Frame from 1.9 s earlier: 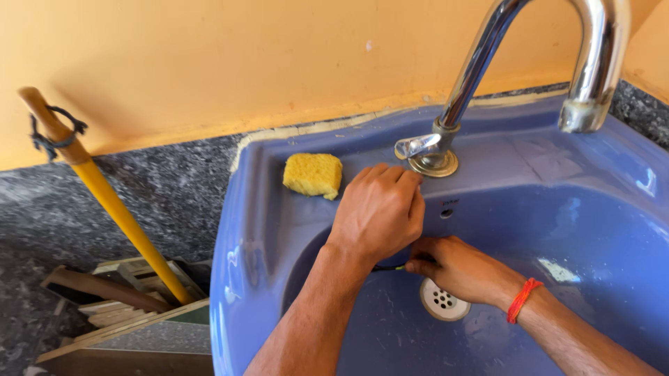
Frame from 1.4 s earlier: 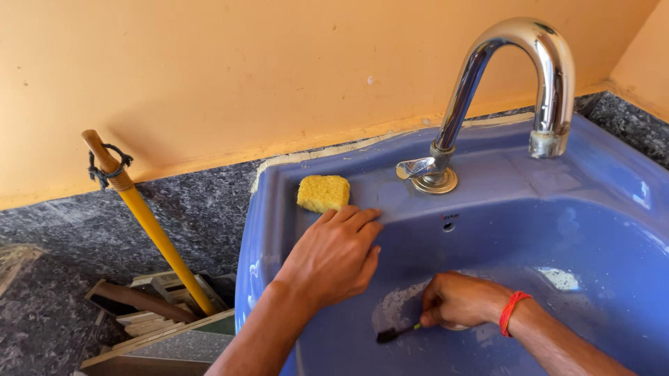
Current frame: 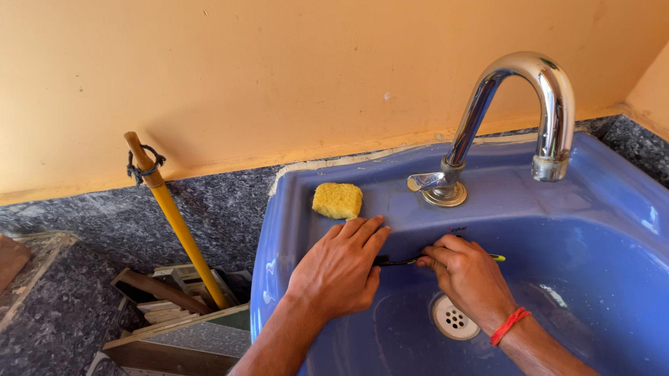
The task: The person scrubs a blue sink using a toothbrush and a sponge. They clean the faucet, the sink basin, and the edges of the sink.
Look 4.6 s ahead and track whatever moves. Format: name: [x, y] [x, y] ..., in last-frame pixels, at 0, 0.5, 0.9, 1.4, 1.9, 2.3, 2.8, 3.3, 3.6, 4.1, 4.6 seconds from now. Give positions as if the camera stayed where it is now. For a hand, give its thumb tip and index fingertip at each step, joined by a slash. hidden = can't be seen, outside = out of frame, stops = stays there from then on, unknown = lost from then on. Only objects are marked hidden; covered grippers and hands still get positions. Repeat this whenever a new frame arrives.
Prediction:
black and green toothbrush: [431, 260] [436, 252] [439, 243] [433, 236] [438, 240] [410, 258] [448, 233] [445, 213] [444, 210] [439, 215] [433, 212]
left hand: [375, 270]/[382, 230] [373, 269]/[380, 229] [371, 269]/[379, 225] [374, 262]/[375, 214] [377, 274]/[365, 206] stops
right hand: [428, 259]/[420, 256] [434, 251]/[430, 247] [431, 243]/[432, 239] [424, 239]/[431, 232] [426, 242]/[437, 241] [400, 262]/[407, 256] [439, 236]/[446, 234] [453, 228]/[448, 218] [455, 230]/[449, 216] [443, 240]/[436, 212] [436, 237]/[435, 209]

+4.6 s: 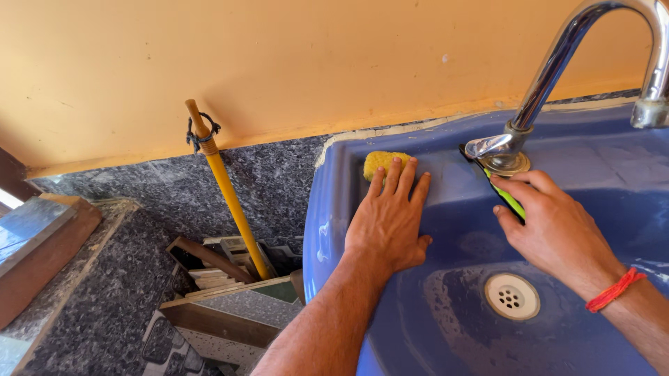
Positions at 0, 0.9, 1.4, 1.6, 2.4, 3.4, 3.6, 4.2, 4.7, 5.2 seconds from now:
black and green toothbrush: [495, 184] [487, 210] [482, 223] [491, 221] [491, 231] [493, 297] [496, 301] [508, 280] [502, 311] [483, 275]
right hand: [497, 211]/[497, 181] [488, 230]/[482, 210] [484, 237]/[479, 226] [496, 231]/[490, 222] [495, 233]/[499, 226] [498, 296]/[500, 302] [502, 299]/[496, 300] [512, 279]/[519, 284] [512, 306]/[515, 316] [486, 272]/[488, 279]

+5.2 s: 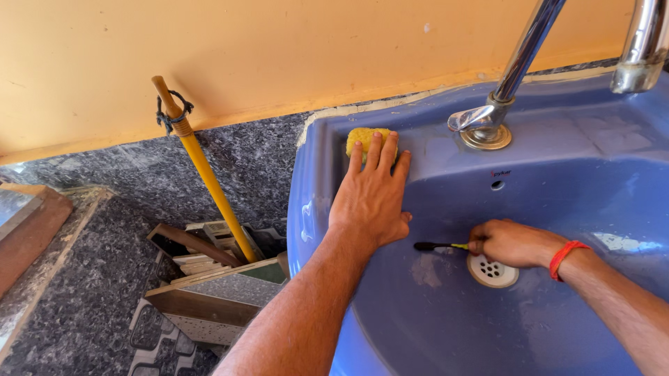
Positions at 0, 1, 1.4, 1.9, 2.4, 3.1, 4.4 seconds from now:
black and green toothbrush: [465, 247] [468, 272] [462, 267] [496, 289] [517, 250] [478, 250] [437, 243]
right hand: [468, 243]/[470, 250] [474, 271]/[480, 283] [467, 267]/[474, 277] [497, 283]/[510, 292] [516, 245]/[537, 257] [477, 249]/[487, 252] [444, 240]/[447, 245]

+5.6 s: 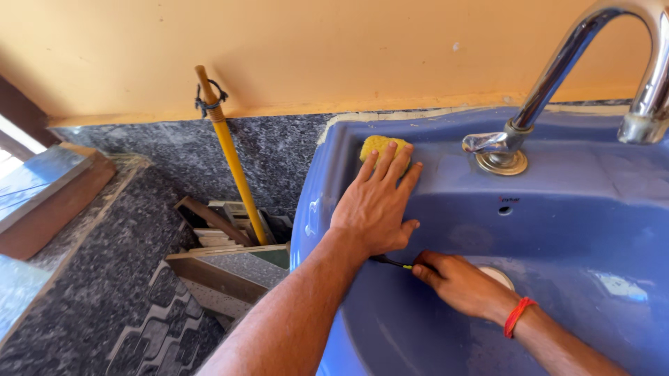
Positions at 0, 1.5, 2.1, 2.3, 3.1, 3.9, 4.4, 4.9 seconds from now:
black and green toothbrush: [415, 268] [401, 247] [405, 247] [419, 233] [420, 230] [402, 242] [401, 254] [381, 271]
left hand: [416, 227]/[415, 163] [380, 244]/[353, 179] [380, 242]/[347, 178] [382, 242]/[345, 177] [373, 228]/[301, 195] [361, 284]/[288, 250] stops
right hand: [412, 268]/[415, 272] [406, 256]/[399, 237] [403, 260]/[397, 234] [417, 247]/[414, 221] [417, 240]/[419, 221] [403, 246]/[398, 235] [401, 257]/[395, 243] [386, 279]/[375, 264]

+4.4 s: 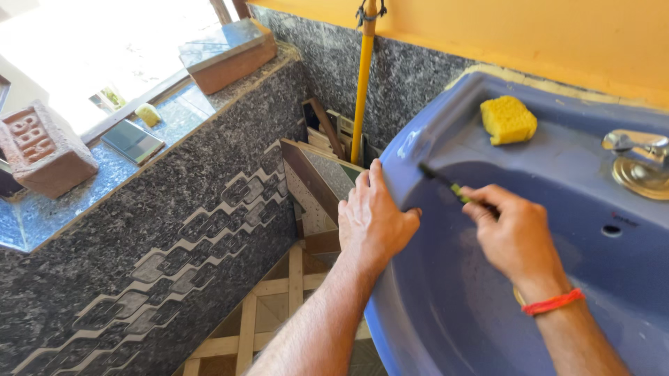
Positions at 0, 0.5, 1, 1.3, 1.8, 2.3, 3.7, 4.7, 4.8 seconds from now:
black and green toothbrush: [468, 200] [443, 206] [436, 213] [447, 202] [421, 214] [429, 202] [427, 197] [439, 199] [438, 212]
left hand: [418, 213]/[368, 157] [418, 209]/[367, 155] [417, 210]/[367, 157] [414, 211]/[363, 157] [412, 205]/[357, 159] [415, 209]/[365, 182] [411, 198]/[371, 177] [396, 160]/[372, 155] [394, 159]/[373, 158]
right hand: [468, 202]/[467, 189] [444, 214]/[439, 198] [437, 221]/[442, 214] [445, 209]/[450, 198] [424, 225]/[416, 204] [436, 215]/[428, 196] [431, 209]/[428, 188] [452, 211]/[453, 199] [450, 221]/[448, 212]

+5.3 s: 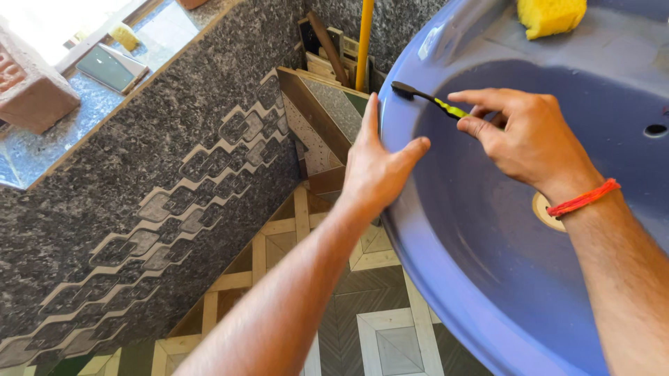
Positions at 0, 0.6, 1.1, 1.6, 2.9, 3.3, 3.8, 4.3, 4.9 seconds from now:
black and green toothbrush: [458, 113] [451, 135] [431, 157] [437, 153] [440, 182] [434, 180] [426, 205] [453, 227] [471, 228]
left hand: [425, 142]/[367, 94] [418, 154]/[360, 119] [419, 151]/[369, 117] [418, 154]/[368, 118] [385, 125]/[366, 121] [389, 122]/[386, 121] [384, 131]/[352, 110] [372, 217]/[387, 156] [390, 219]/[400, 160]
right hand: [465, 121]/[456, 97] [458, 145]/[444, 125] [435, 168]/[425, 154] [438, 164]/[428, 147] [445, 189]/[437, 184] [442, 187]/[433, 180] [430, 215]/[421, 199] [454, 237]/[445, 208] [475, 239]/[473, 218]

